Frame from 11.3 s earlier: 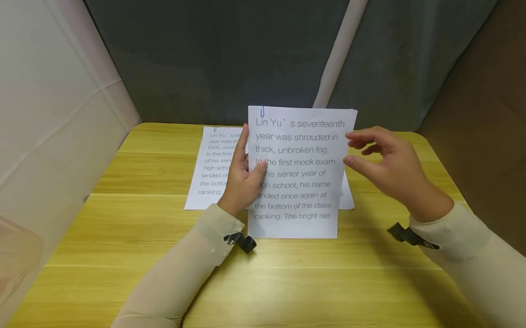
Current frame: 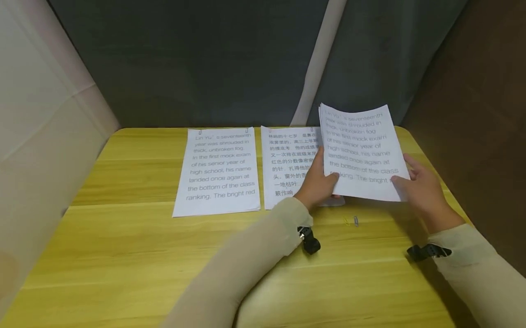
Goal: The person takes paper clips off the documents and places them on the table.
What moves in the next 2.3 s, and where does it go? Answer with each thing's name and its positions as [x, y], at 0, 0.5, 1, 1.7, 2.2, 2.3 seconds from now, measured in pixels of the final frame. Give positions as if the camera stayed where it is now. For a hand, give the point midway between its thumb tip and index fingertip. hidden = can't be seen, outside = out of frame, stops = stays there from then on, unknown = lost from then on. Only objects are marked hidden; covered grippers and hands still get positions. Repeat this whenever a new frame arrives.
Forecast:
English text document stack: [362, 154] [373, 161] stops
left hand: [318, 156] [334, 163] [347, 167] [324, 151] [279, 126] [270, 126]
right hand: [385, 163] [396, 166] [400, 164] [402, 159] [365, 139] [354, 138]

